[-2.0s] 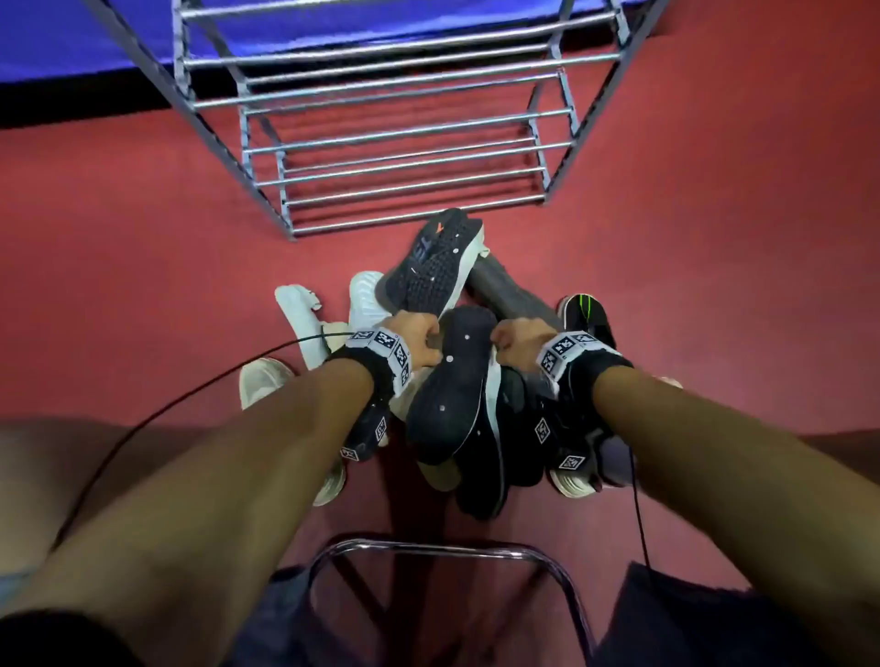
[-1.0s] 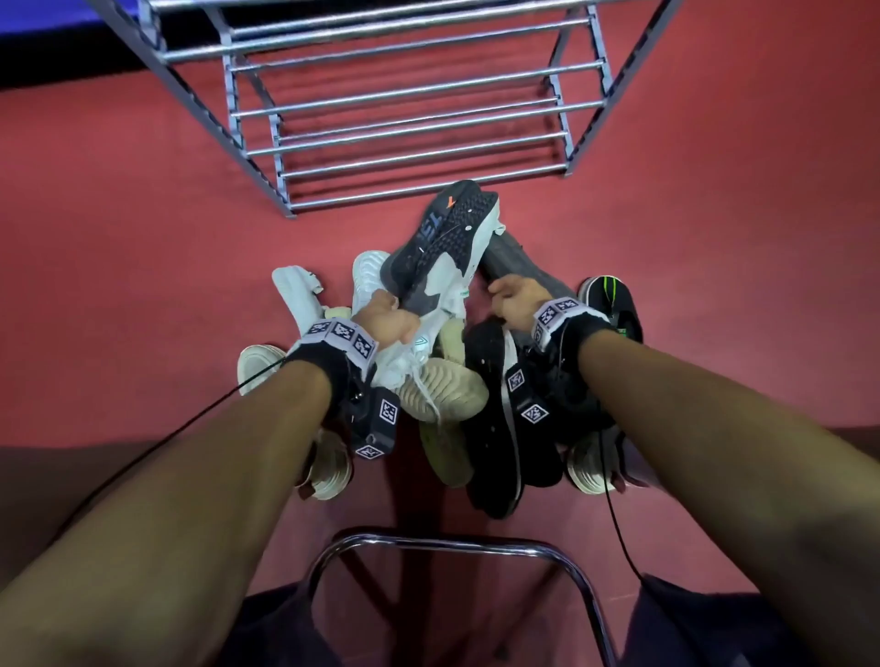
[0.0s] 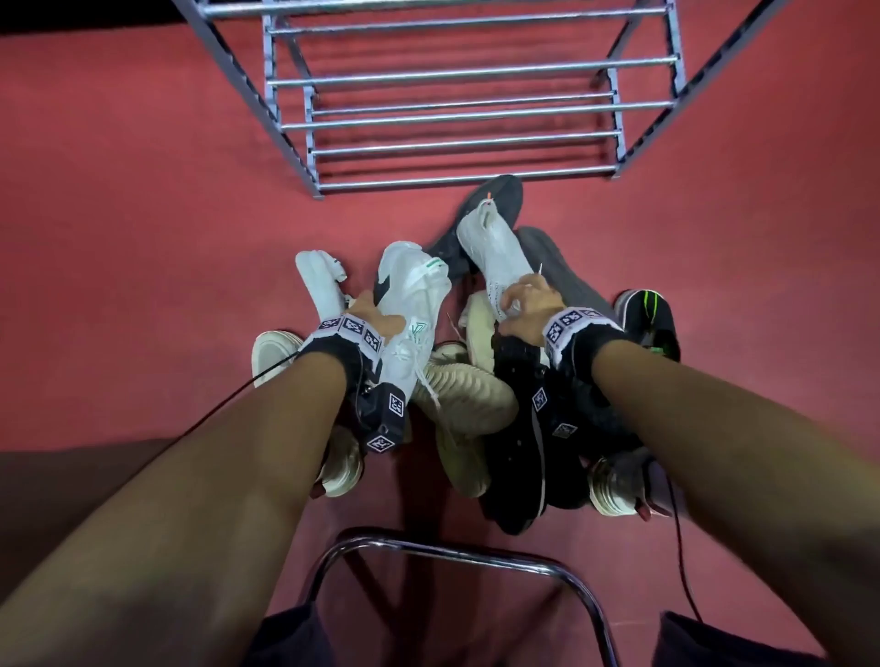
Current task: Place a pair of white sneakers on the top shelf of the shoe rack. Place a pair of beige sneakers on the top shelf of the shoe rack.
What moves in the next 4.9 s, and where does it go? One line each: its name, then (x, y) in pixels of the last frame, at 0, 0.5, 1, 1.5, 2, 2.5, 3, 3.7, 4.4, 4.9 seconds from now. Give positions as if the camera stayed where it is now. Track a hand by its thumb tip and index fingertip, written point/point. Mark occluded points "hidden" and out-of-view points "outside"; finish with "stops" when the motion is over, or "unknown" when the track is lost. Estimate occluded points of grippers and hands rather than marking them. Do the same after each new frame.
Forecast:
white knit sneaker with black sole: (410, 316) (394, 332) (382, 278) outside outside outside outside outside outside hidden
white knit sneaker with black sole: (498, 261) (482, 276) (507, 233) outside outside outside outside outside outside hidden
left hand: (402, 321)/(379, 302) (361, 330)/(352, 321) (334, 270)/(336, 254) outside outside outside outside outside (436, 347)/(433, 316) (444, 412)/(458, 358)
right hand: (504, 331)/(505, 318) (494, 311)/(518, 305) (543, 263)/(544, 264) outside outside outside outside outside (543, 361)/(537, 347) (514, 392)/(504, 372)

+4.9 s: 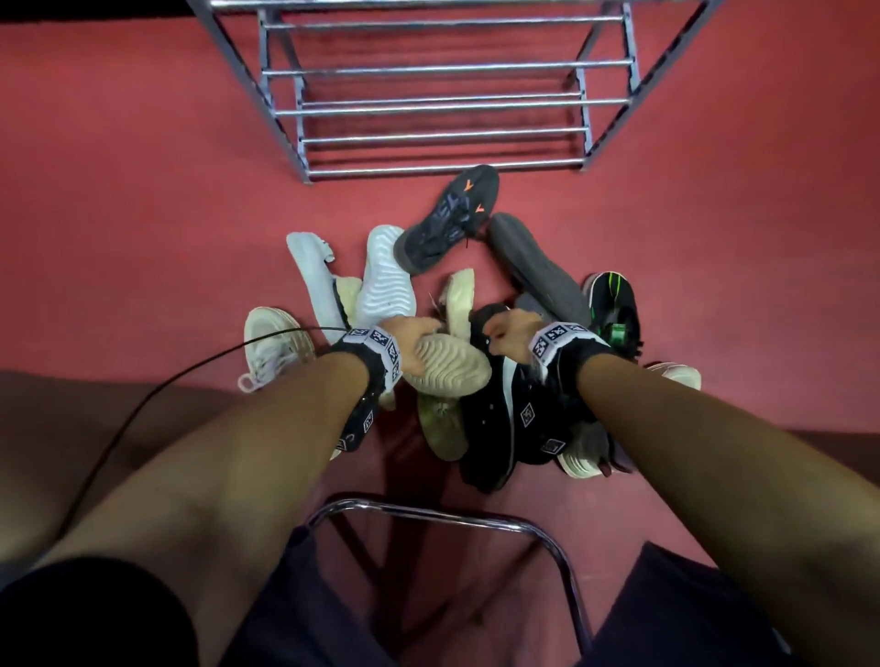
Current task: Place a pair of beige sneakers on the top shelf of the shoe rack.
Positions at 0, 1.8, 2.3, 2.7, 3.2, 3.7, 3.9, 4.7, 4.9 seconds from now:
beige sneaker with lime accent: (447, 364) (364, 314) (339, 319) (344, 320) (385, 286) (415, 296) (405, 282) outside outside
beige sneaker with lime accent: (443, 426) (443, 426) (443, 426) (415, 358) (468, 273) (484, 264) (473, 250) outside outside
cream mesh sneaker: (458, 303) (487, 286) (498, 288) stops
left hand: (424, 375)/(437, 328) (341, 313)/(314, 278) (320, 319)/(296, 280) (329, 320)/(313, 273) (356, 277)/(347, 252) (405, 314)/(389, 298) (376, 289)/(367, 268) outside outside
right hand: (487, 356)/(479, 340) (496, 307)/(498, 282) (410, 330)/(407, 309) (406, 327)/(401, 308) (476, 254)/(488, 236) (484, 276)/(489, 283) (488, 265)/(506, 249) outside outside

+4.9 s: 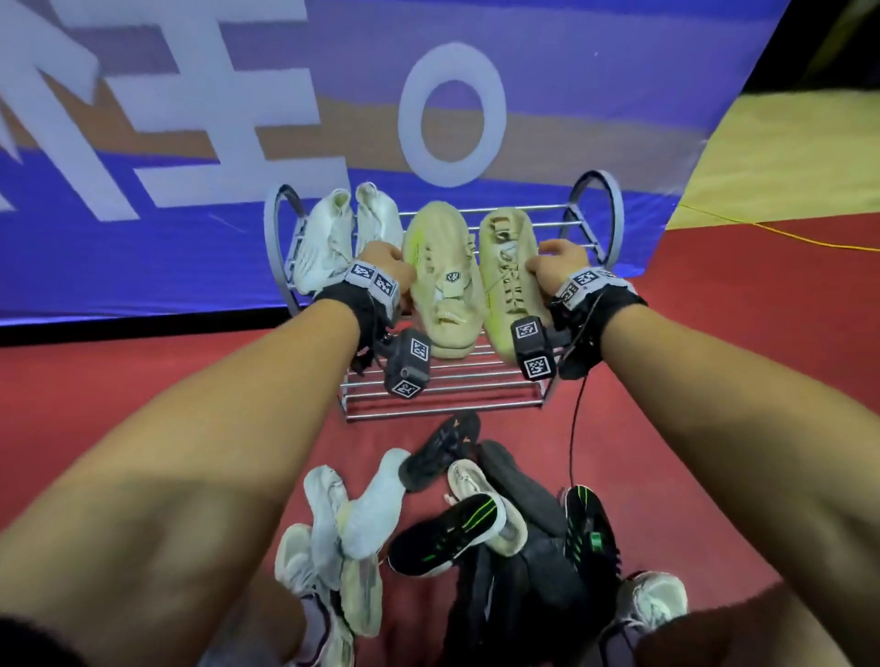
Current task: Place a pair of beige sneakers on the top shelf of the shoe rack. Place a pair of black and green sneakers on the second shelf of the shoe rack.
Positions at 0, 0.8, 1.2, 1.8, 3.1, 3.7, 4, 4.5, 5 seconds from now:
beige sneaker with lime accent: (444, 278) (495, 231) stops
beige sneaker with lime accent: (512, 282) (541, 222) (542, 222) stops
black and green sneaker: (445, 535) (445, 535) (445, 535) (445, 535) (465, 516) (468, 522) (465, 526) (465, 527) (465, 502)
black and green sneaker: (590, 543) (590, 543) (590, 543) (590, 543) (590, 543) (568, 499) (568, 499) (568, 500) (569, 475)
left hand: (405, 282)/(409, 275) (489, 230)/(481, 220) (480, 241)/(467, 230) (455, 358)/(441, 337) (455, 530)/(453, 500) (461, 539)/(453, 503) (454, 529)/(451, 504) (449, 516)/(454, 502) (444, 497)/(456, 479)
right hand: (530, 261)/(537, 245) (549, 225)/(551, 215) (560, 247)/(559, 233) (515, 367)/(520, 347) (538, 529)/(540, 514) (570, 523)/(587, 508) (568, 531)/(595, 523) (579, 539)/(589, 523) (588, 498)/(595, 478)

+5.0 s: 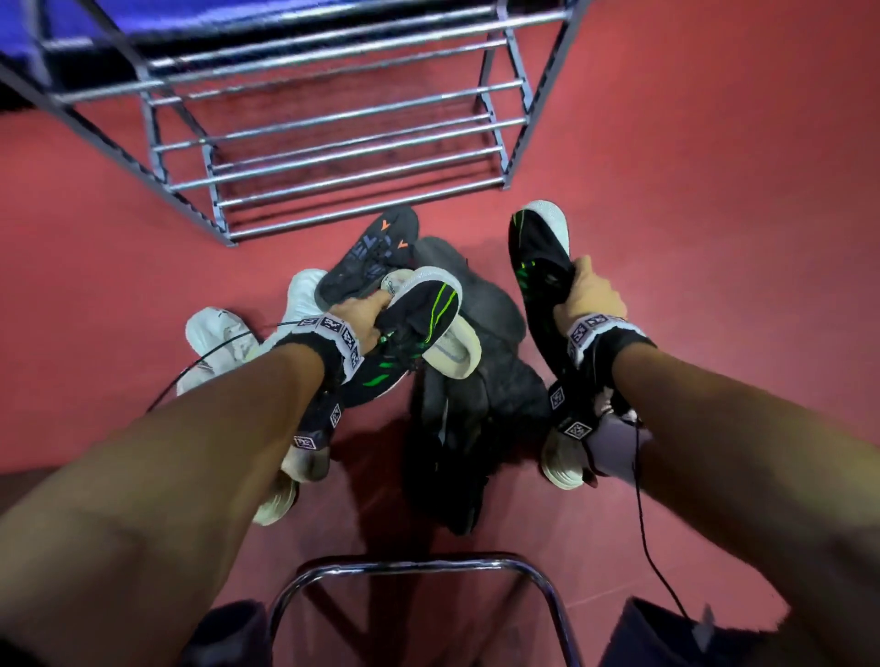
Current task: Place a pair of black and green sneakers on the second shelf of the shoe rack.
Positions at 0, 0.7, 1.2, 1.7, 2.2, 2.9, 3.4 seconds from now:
black and green sneaker: (403, 334) (252, 219) (159, 137) (145, 94) (119, 79) (92, 36) (99, 34)
black and green sneaker: (543, 282) (388, 197) (251, 80) (227, 48) (218, 33) outside (200, 0)
left hand: (374, 332)/(388, 305) (201, 206)/(188, 175) (87, 114)/(99, 97) (114, 108)/(97, 88) (115, 186)/(114, 141) (70, 109)/(53, 60) (86, 97)/(50, 66)
right hand: (565, 308)/(576, 279) (411, 192)/(419, 157) (273, 83)/(279, 59) (251, 87)/(248, 24) (284, 131)/(286, 96) (267, 75)/(257, 24) (257, 82)/(248, 31)

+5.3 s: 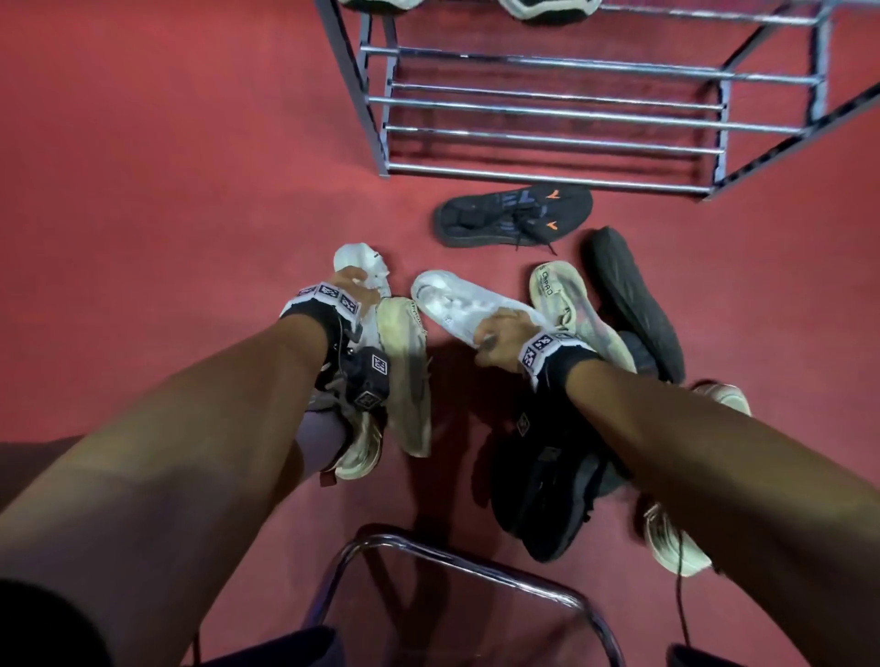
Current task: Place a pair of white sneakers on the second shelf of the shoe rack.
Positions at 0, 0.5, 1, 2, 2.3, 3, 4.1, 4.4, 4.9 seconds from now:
white sneaker with ribbed sole: hidden (373, 280) (388, 292) (465, 268) (532, 260) (788, 55) outside outside outside
white sneaker with ribbed sole: (470, 309) (484, 306) (497, 303) (570, 257) (640, 236) outside outside outside outside

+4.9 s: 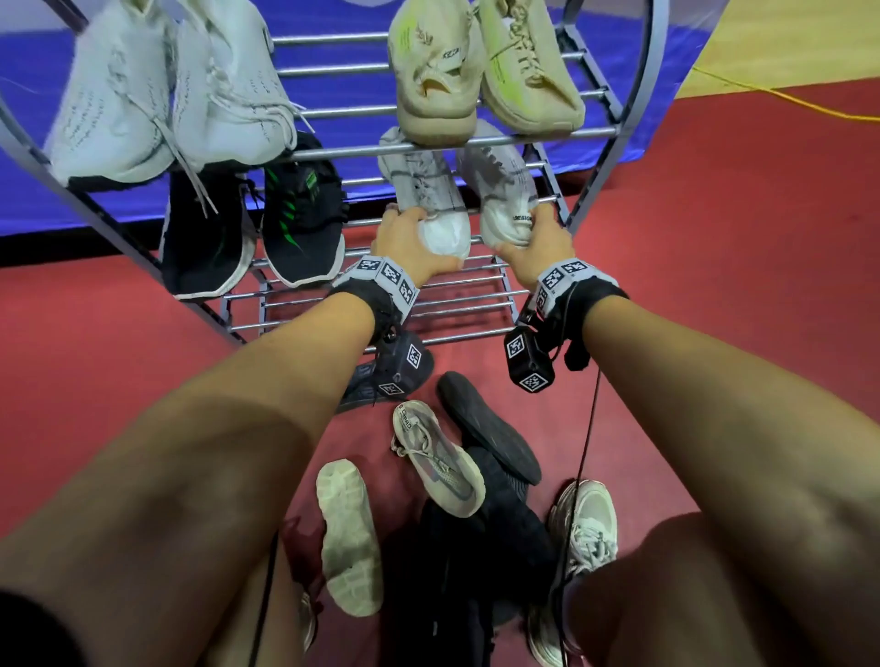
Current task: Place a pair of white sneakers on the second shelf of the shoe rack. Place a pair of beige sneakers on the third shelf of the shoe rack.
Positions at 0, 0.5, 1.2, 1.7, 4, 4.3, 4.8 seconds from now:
cream mesh sneaker: (349, 536) (349, 536) (349, 536) (349, 536) (349, 528) (342, 508) (352, 518)
cream mesh sneaker: (439, 458) (439, 458) (439, 458) (439, 458) (419, 454) (427, 457) (425, 464)
left hand: (466, 264)/(425, 220) (467, 260)/(432, 230) (421, 319)/(409, 269) (356, 394)/(351, 375) (355, 527)/(339, 526) (367, 512)/(344, 505) (346, 526)/(332, 506)
right hand: (493, 242)/(525, 224) (489, 249)/(521, 228) (492, 332)/(505, 298) (471, 408)/(474, 405) (425, 460)/(442, 449) (434, 465)/(446, 450) (442, 468)/(440, 460)

